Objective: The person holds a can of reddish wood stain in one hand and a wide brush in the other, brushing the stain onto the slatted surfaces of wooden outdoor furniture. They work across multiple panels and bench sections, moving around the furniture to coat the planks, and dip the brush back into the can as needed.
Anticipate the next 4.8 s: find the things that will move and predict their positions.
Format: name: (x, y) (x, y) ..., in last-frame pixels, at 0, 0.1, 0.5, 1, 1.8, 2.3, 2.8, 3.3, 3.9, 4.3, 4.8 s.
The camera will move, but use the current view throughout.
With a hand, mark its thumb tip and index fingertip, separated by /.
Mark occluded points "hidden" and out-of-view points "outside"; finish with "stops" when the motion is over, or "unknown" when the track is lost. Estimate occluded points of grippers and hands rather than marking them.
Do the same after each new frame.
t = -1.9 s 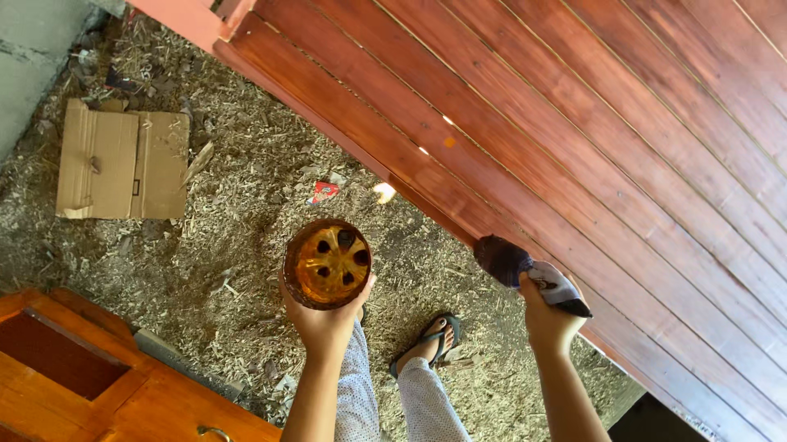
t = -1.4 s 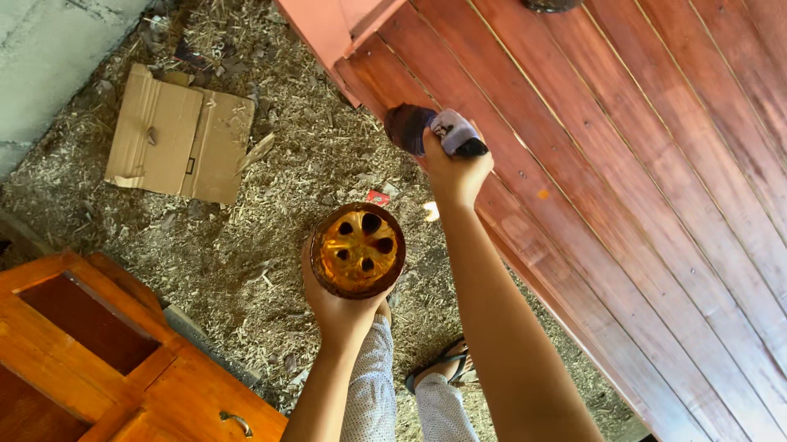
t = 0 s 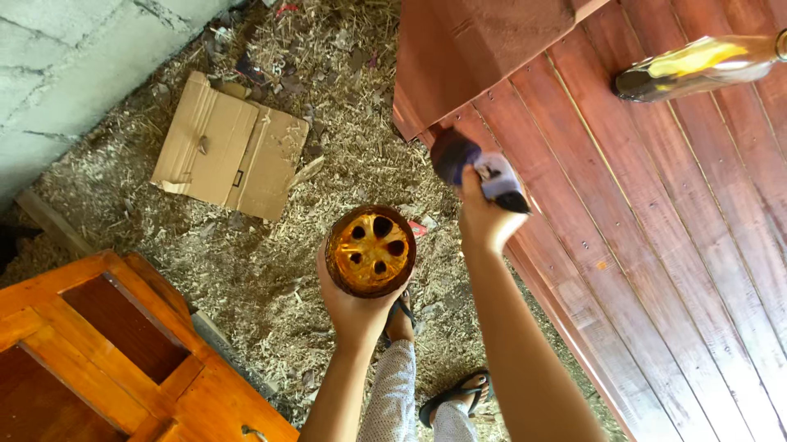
round amber stain cup: (370, 250) (370, 250) (375, 257) (389, 267) (423, 285) (540, 382) outside outside outside outside outside
wide cloth-wrapped paintbrush: (478, 171) (485, 174) (476, 187) (506, 240) (480, 219) (570, 358) outside outside outside outside outside
left hand: (411, 273)/(350, 235) (409, 272)/(348, 233) (414, 280)/(357, 241) (425, 292)/(366, 250) (452, 310)/(401, 256) (551, 405)/(531, 352) outside/(592, 431) outside outside outside outside
right hand: (472, 165)/(484, 160) (474, 168)/(486, 160) (466, 183)/(476, 175) (501, 239)/(513, 243) (476, 218)/(492, 214) (569, 355)/(572, 354) outside outside outside outside outside

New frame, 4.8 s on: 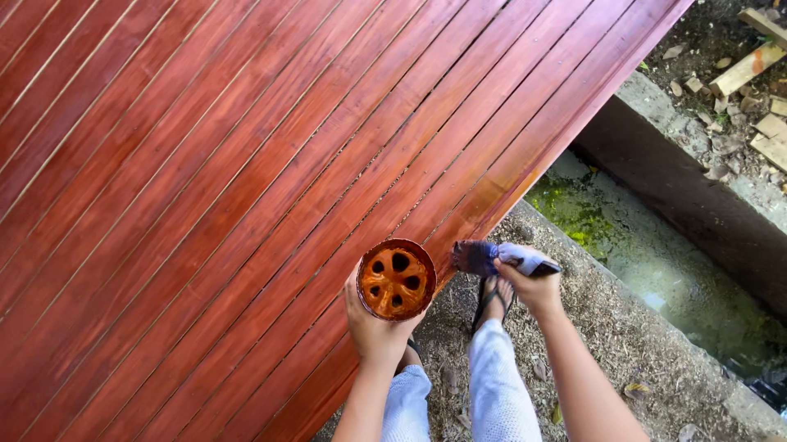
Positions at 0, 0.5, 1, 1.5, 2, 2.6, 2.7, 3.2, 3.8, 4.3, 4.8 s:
round amber stain cup: (396, 280) (459, 223) (511, 161) (531, 131) (572, 54) (586, 40) (593, 37) (603, 41) (614, 37) (630, 31) (601, 33)
wide cloth-wrapped paintbrush: (504, 259) (589, 148) (609, 159) (637, 111) (669, 90) (622, 119) (652, 82) (729, 3) outside (709, 8) (703, 7)
left hand: (425, 300)/(365, 263) (491, 240)/(431, 206) (551, 177)/(492, 151) (569, 149)/(514, 122) (608, 72)/(553, 42) (624, 60)/(562, 29) (629, 55)/(567, 21) (639, 63)/(581, 30) (650, 59)/(591, 24) (666, 52)/(605, 19) (641, 49)/(581, 28)
right hand: (494, 262)/(501, 247) (578, 144)/(588, 136) (600, 159)/(611, 169) (628, 109)/(636, 102) (662, 85)/(670, 85) (616, 124)/(618, 111) (643, 85)/(648, 75) outside/(730, 8) (703, 8)/outside (698, 26)/(693, 10) (688, 26)/outside

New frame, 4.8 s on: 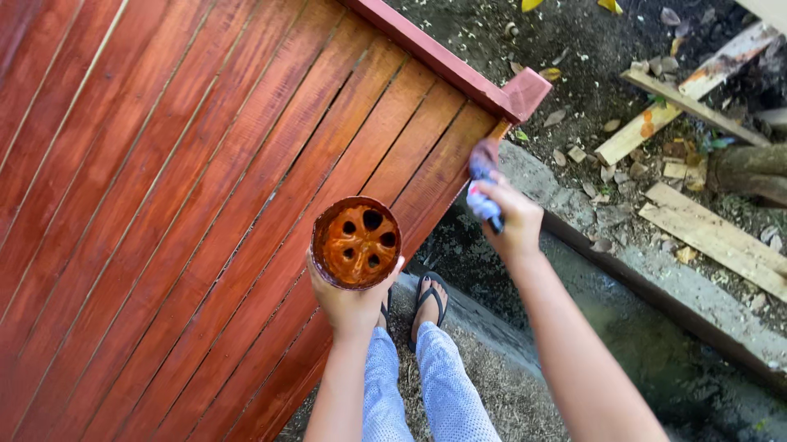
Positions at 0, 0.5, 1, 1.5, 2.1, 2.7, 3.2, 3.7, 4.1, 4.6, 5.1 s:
round amber stain cup: (357, 243) (295, 287) (212, 423) outside (304, 395) outside outside outside hidden hidden hidden
wide cloth-wrapped paintbrush: (484, 184) (387, 302) (302, 397) (353, 394) outside outside hidden outside outside outside outside
left hand: (400, 258)/(337, 236) (340, 293)/(270, 283) (256, 415)/(191, 426) outside outside/(225, 382) outside outside outside unknown
right hand: (477, 198)/(473, 172) (381, 315)/(371, 297) (301, 412)/(287, 390) (339, 409)/(346, 390) outside outside unknown

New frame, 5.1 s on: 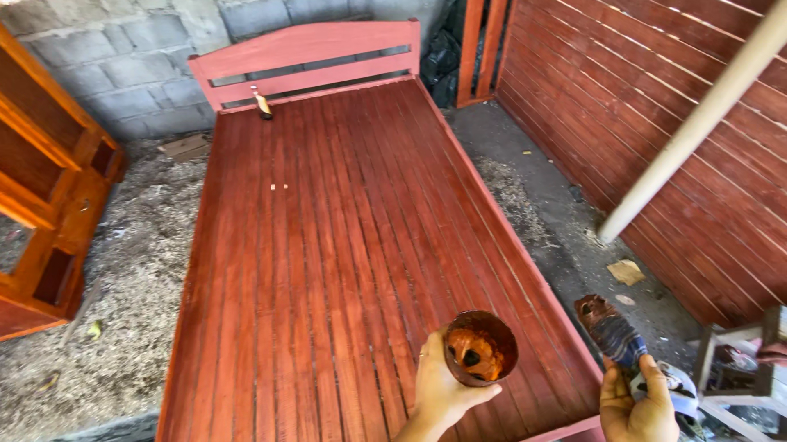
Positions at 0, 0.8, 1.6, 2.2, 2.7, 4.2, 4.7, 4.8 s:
round amber stain cup: (480, 349) (651, 322) (761, 283) (729, 209) (699, 185) (511, 32) (470, 26) (464, 26)
wide cloth-wrapped paintbrush: (630, 354) outside outside outside outside (519, 32) (478, 21) (475, 13)
left hand: (494, 387)/(454, 329) (679, 353)/(633, 307) (780, 317)/(741, 262) (747, 233)/(701, 194) (721, 203)/(672, 176) (514, 40)/(497, 21) (468, 34)/(457, 18) (462, 32)/(450, 18)
right hand: (649, 360)/(644, 357) outside outside outside outside (518, 37)/(510, 26) (476, 24)/(470, 17) (474, 18)/(467, 9)

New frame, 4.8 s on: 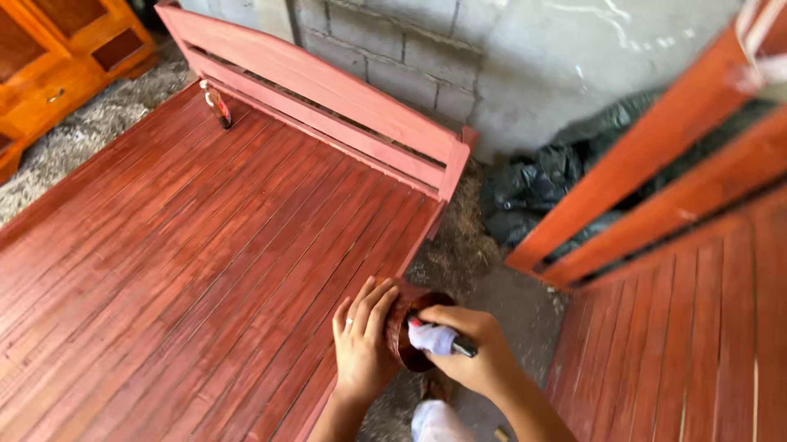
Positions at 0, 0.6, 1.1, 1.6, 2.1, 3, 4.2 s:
round amber stain cup: (413, 324) (368, 265) (356, 242) (334, 289) (339, 299) (347, 295) (364, 262)
wide cloth-wrapped paintbrush: (435, 338) (445, 249) (459, 200) (394, 237) (389, 258) (405, 235) (423, 212)
left hand: (403, 326)/(393, 286) (385, 282)/(334, 247) (377, 251)/(329, 231) (353, 288)/(311, 288) (356, 296)/(315, 301) (365, 291)/(325, 298) (379, 263)/(341, 265)
right hand: (424, 346)/(424, 317) (442, 258)/(442, 241) (466, 202)/(465, 194) (397, 243)/(390, 239) (395, 261)/(386, 261) (411, 239)/(402, 240) (427, 213)/(423, 214)

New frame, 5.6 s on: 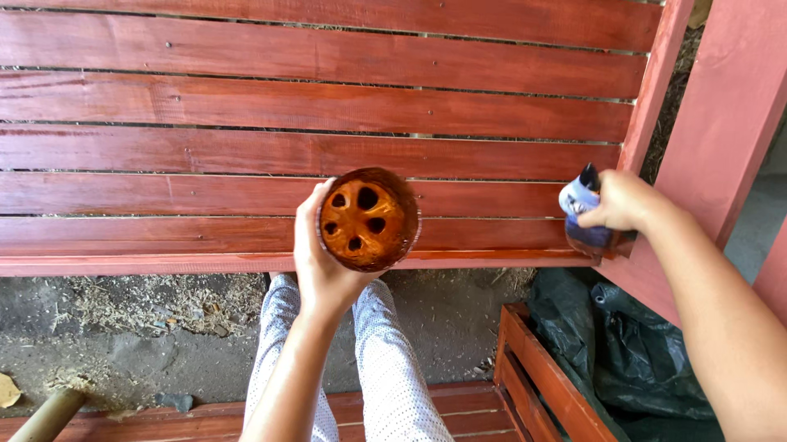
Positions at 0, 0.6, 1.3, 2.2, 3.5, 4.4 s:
round amber stain cup: (366, 220) (217, 247) (217, 257) (154, 273) (2, 291) outside
wide cloth-wrapped paintbrush: (585, 214) (364, 216) (417, 208) (274, 206) (317, 203) (195, 198)
left hand: (399, 250)/(329, 183) (278, 258)/(182, 235) (277, 266)/(181, 247) (218, 269)/(125, 268) (68, 279)/outside (58, 277)/outside
right hand: (579, 225)/(583, 207) (364, 231)/(361, 208) (418, 224)/(407, 204) (280, 221)/(262, 205) (317, 217)/(308, 206) (199, 210)/(188, 193)

